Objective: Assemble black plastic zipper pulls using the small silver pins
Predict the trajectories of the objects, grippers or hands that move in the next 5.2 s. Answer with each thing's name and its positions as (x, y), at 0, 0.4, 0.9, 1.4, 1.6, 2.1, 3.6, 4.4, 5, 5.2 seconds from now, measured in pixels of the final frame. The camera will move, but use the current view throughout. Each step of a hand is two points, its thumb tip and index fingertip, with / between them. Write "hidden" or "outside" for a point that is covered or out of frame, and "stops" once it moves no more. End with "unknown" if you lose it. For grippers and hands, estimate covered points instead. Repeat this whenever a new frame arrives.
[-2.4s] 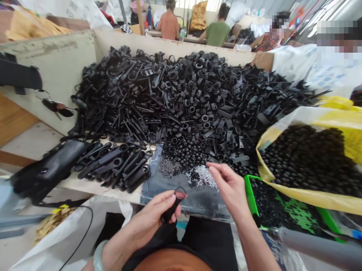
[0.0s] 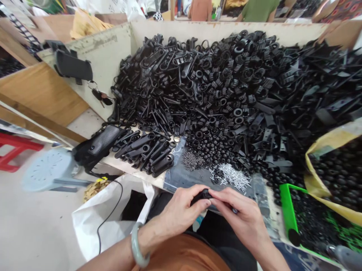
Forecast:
black plastic pull with loop end: (201, 196) (204, 199) (203, 204) (200, 202) (201, 203) (201, 198) (203, 205) (203, 204) (206, 206) (203, 204)
black ribbed plastic ring: (206, 194) (208, 197) (206, 202) (203, 200) (203, 201) (202, 196) (204, 203) stops
thin metal rod tool: hidden hidden hidden hidden (235, 219) hidden (228, 211) (228, 212) (228, 213) (229, 207)
left hand: (210, 201)/(215, 192) (211, 203)/(215, 191) (210, 207)/(217, 202) (208, 206)/(210, 202) (206, 202)/(208, 205) (203, 197)/(207, 197) (200, 201)/(209, 208) (200, 196)/(210, 199) (207, 208)/(214, 201) (206, 205)/(212, 197)
right hand: (215, 199)/(206, 194) (219, 205)/(209, 203) (215, 207)/(207, 197) (213, 209)/(206, 203) (210, 209)/(207, 200) (209, 209)/(207, 203) (206, 210)/(202, 194) (211, 206)/(203, 192) (209, 206)/(208, 189) (210, 201)/(206, 185)

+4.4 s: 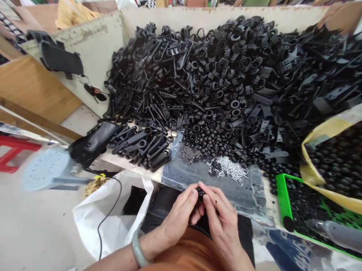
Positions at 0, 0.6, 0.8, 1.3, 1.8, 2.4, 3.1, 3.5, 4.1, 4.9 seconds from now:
black plastic pull with loop end: (200, 196) (203, 198) (200, 196) (191, 192) (190, 194) (189, 197) (197, 168) (199, 167) (186, 166) (186, 169)
black ribbed plastic ring: (201, 193) (204, 196) (202, 194) (195, 186) (193, 188) (192, 191) (199, 167) (201, 166) (188, 162) (188, 165)
thin metal rod tool: (224, 202) (225, 203) (225, 197) (217, 182) (213, 186) (225, 183) hidden hidden (218, 171) (216, 164)
small silver pin: hidden hidden hidden hidden hidden hidden hidden hidden (205, 171) (198, 166)
left hand: (197, 188)/(207, 191) (203, 199)/(211, 192) (203, 197)/(209, 189) (201, 201)/(199, 194) (201, 200)/(201, 195) (199, 202)/(198, 203) (195, 172)/(193, 174) (197, 170)/(195, 171) (193, 165)/(190, 172) (195, 167)/(195, 170)
right hand: (207, 197)/(199, 184) (206, 198)/(205, 181) (207, 193)/(203, 178) (199, 183)/(195, 178) (198, 190)/(193, 181) (214, 186)/(208, 177) (214, 174)/(212, 177) (215, 175)/(211, 177) (208, 172)/(205, 175) (202, 165)/(200, 168)

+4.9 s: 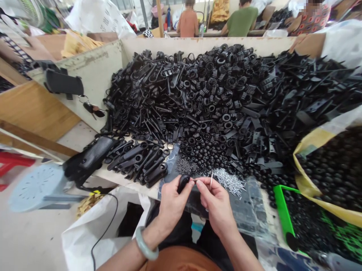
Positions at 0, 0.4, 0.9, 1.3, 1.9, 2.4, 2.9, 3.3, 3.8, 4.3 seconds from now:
black plastic pull with loop end: (183, 184) (190, 187) (181, 186) (177, 187) (181, 193) (182, 193) (183, 193) (182, 192) (189, 206) (192, 206)
black ribbed plastic ring: (185, 179) (193, 185) (183, 182) (178, 182) (182, 188) (183, 188) (184, 188) (183, 187) (191, 193) (194, 195)
thin metal rod tool: (212, 178) (211, 179) (214, 182) (223, 187) (216, 197) (214, 197) (213, 199) (215, 199) (220, 199) hidden
left hand: (192, 182)/(192, 185) (191, 187)/(192, 191) (194, 186)/(188, 193) (193, 186)/(187, 192) (198, 192)/(190, 201) (197, 193)/(191, 200) (198, 194)/(193, 203) (198, 193)/(191, 201) (199, 202)/(201, 205) (198, 213)/(198, 210)
right hand: (198, 180)/(196, 183) (197, 181)/(196, 184) (200, 182)/(198, 182) (207, 189)/(205, 188) (203, 198)/(199, 198) (202, 198)/(198, 200) (201, 200)/(196, 200) (202, 200)/(197, 197) (207, 200)/(206, 200) (201, 205)/(199, 202)

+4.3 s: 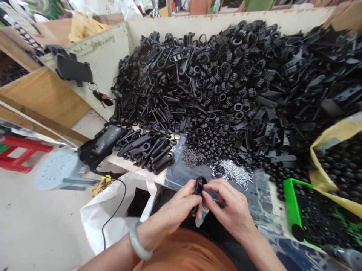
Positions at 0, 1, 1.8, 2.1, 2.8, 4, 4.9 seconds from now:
black plastic pull with loop end: (197, 192) (196, 183) (196, 183) (196, 184) (190, 176) (198, 179) (201, 174)
black ribbed plastic ring: (200, 182) (199, 178) (198, 179) (196, 180) (193, 172) (197, 166) (202, 167)
left hand: (203, 199)/(203, 196) (202, 182)/(203, 188) (201, 183)/(198, 192) unknown
right hand: (206, 191)/(204, 189) (215, 197)/(204, 181) (217, 197)/(202, 185) (217, 202)/(200, 186) (262, 167)/(252, 159) (203, 189)/(199, 187) (206, 190)/(207, 189)

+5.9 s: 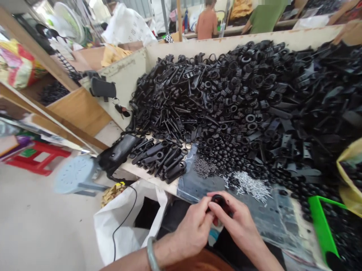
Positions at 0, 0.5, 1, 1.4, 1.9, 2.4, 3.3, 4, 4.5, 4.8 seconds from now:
black plastic pull with loop end: (218, 202) (172, 170) (164, 155) hidden hidden hidden hidden hidden hidden hidden
black plastic pull with loop end: hidden hidden hidden hidden hidden (214, 187) (214, 201) (216, 218) (215, 221) (218, 223)
black ribbed plastic ring: (219, 200) (177, 167) hidden hidden hidden hidden hidden hidden hidden hidden
black ribbed plastic ring: hidden hidden hidden hidden (238, 173) (235, 193) (217, 199) (219, 217) (217, 219) (220, 221)
left hand: (213, 208)/(220, 207) (171, 173)/(173, 168) (168, 150)/(168, 145) (195, 138)/(196, 141) (201, 127)/(199, 128) (221, 165)/(213, 170) (219, 199)/(225, 202) (224, 219)/(228, 218) (224, 223)/(227, 225) (228, 225)/(231, 228)
right hand: (206, 200)/(204, 197) (197, 168)/(196, 157) (215, 142)/(215, 142) (231, 149)/(226, 148) (244, 170)/(237, 168) (242, 191)/(234, 187) (225, 201)/(220, 197) (228, 222)/(221, 214) (222, 231)/(216, 218) (227, 233)/(220, 218)

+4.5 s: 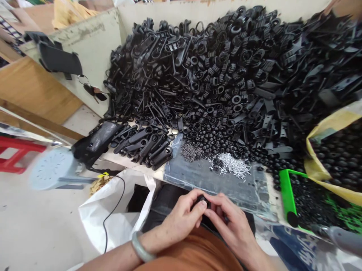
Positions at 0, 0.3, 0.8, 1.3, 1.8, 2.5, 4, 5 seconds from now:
black plastic pull with loop end: (201, 201) (204, 203) (198, 193) (189, 186) (179, 178) (188, 163) (185, 170) (184, 171)
black ribbed plastic ring: (203, 199) (206, 201) (201, 192) (191, 182) (182, 173) (191, 160) (188, 167) (187, 168)
thin metal rod tool: hidden hidden hidden (212, 179) (224, 191) hidden hidden hidden
left hand: (209, 202)/(212, 204) (213, 203)/(215, 206) (193, 194)/(202, 186) (200, 194)/(198, 187) (192, 182)/(189, 179) (190, 164)/(188, 170) (189, 169)/(188, 175) (188, 170)/(188, 174)
right hand: (207, 209)/(202, 199) (212, 210)/(205, 198) (208, 194)/(205, 189) (196, 181)/(192, 177) (209, 187)/(203, 184) (215, 173)/(209, 176) (212, 169)/(210, 171) (223, 172)/(218, 173)

